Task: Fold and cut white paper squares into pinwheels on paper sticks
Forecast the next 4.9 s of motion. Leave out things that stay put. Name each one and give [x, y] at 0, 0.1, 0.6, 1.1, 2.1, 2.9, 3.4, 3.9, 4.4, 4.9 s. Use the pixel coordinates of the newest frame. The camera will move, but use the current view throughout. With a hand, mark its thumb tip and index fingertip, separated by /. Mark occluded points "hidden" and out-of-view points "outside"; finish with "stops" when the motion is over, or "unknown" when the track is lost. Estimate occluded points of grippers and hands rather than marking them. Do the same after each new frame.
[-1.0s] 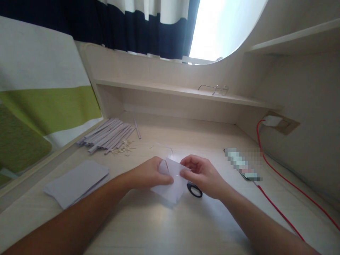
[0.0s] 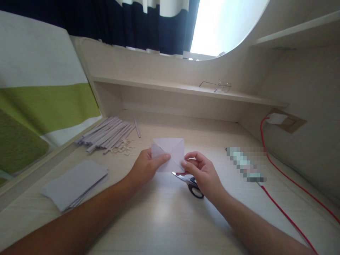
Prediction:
folded white paper square: [168, 154] [167, 154] [168, 154] [169, 156] [169, 155] [169, 158] [169, 157] [167, 156] [162, 148] [161, 147]
left hand: [173, 156]/[172, 159] [171, 154]/[170, 157] [172, 155]/[172, 155] [174, 157]/[172, 161] [174, 157]/[168, 165] [175, 159]/[173, 161] [173, 158]/[170, 165] [170, 155]/[166, 165] [165, 148]/[164, 151] [166, 148]/[165, 150]
right hand: [182, 162]/[186, 160] [187, 163]/[187, 156] [185, 170]/[182, 170] [184, 167]/[185, 166] [185, 167]/[187, 166] [186, 164]/[193, 165] [185, 165]/[189, 164] [185, 166]/[189, 162] [194, 182]/[197, 184] [197, 186]/[196, 187]

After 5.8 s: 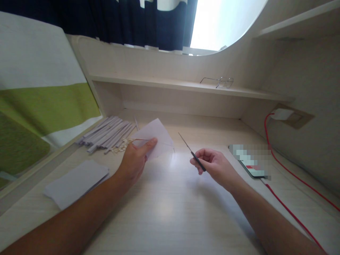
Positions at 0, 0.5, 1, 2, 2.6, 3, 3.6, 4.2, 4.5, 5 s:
folded white paper square: [155, 139] [152, 137] [153, 138] [153, 138] [154, 138] [154, 138] [153, 138] [161, 146] [166, 152] [171, 160]
black-handled scissors: [194, 155] [190, 165] [189, 164] [189, 164] [189, 165] [189, 165] [189, 164] [192, 166] [194, 171] [195, 171]
left hand: [160, 140]/[159, 136] [160, 137]/[156, 135] [160, 138]/[158, 137] [159, 138]/[158, 135] [159, 139]/[158, 135] [159, 139]/[158, 135] [158, 138]/[158, 135] [165, 147]/[164, 148] [171, 155]/[169, 154] [173, 160]/[170, 163]
right hand: [189, 161]/[193, 162] [183, 176]/[192, 173] [182, 175]/[192, 174] [182, 176]/[194, 174] [182, 175]/[194, 174] [183, 175]/[193, 175] [183, 174]/[196, 174] [192, 172]/[199, 171] [194, 177]/[201, 177] [197, 176]/[203, 179]

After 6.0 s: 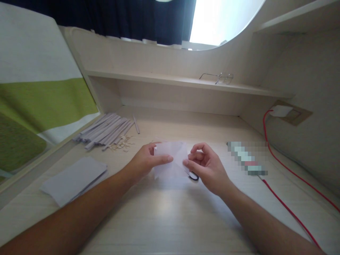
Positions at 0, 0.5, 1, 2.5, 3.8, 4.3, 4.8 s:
left hand: [175, 160]/[172, 153] [174, 157]/[171, 158] [173, 156]/[170, 160] [175, 159]/[170, 162] stops
right hand: [183, 162]/[192, 155] [187, 165]/[184, 160] [184, 167]/[182, 167] [185, 165]/[185, 165] [185, 167]/[184, 169] stops

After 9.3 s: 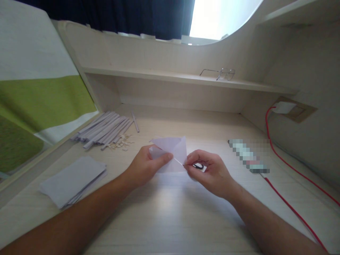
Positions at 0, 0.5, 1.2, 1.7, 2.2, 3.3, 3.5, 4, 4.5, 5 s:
folded white paper square: [169, 154] [169, 155] [169, 155] [169, 154] [167, 154] [152, 135] [148, 134] stops
black-handled scissors: [197, 168] [197, 168] [197, 168] [197, 168] [197, 168] [189, 155] [186, 156] [185, 162] stops
left hand: [175, 156]/[171, 160] [175, 156]/[172, 158] [172, 157]/[171, 160] [173, 157]/[172, 159] [172, 153]/[170, 158] [155, 135]/[154, 131] [153, 132]/[150, 128] stops
right hand: [187, 167]/[187, 168] [187, 167]/[187, 168] [186, 165]/[189, 167] [186, 165]/[190, 165] [187, 163]/[189, 163] [184, 166]/[191, 158] [181, 163]/[186, 166] [179, 173]/[188, 171] [179, 172]/[188, 172] [179, 172]/[191, 173]

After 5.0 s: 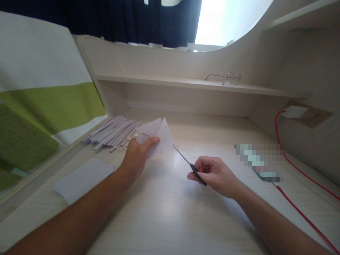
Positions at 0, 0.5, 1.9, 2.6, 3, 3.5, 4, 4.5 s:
folded white paper square: [157, 137] [164, 146] [176, 159] [176, 161] [180, 167] [179, 171] [177, 178] [178, 183]
black-handled scissors: [191, 166] [206, 157] [210, 154] stops
left hand: [161, 138]/[158, 133] [169, 146]/[168, 145] [180, 162]/[179, 162] [179, 161]/[175, 165] [182, 168]/[177, 174] [183, 162]/[177, 173] [182, 164]/[174, 172] [183, 168]/[174, 173]
right hand: [186, 177]/[198, 178] [207, 160]/[211, 160] [191, 177]/[188, 169] [194, 167]/[192, 162] [195, 158]/[195, 153] [194, 161]/[192, 159] [197, 171]/[191, 169] [195, 172]/[191, 171]

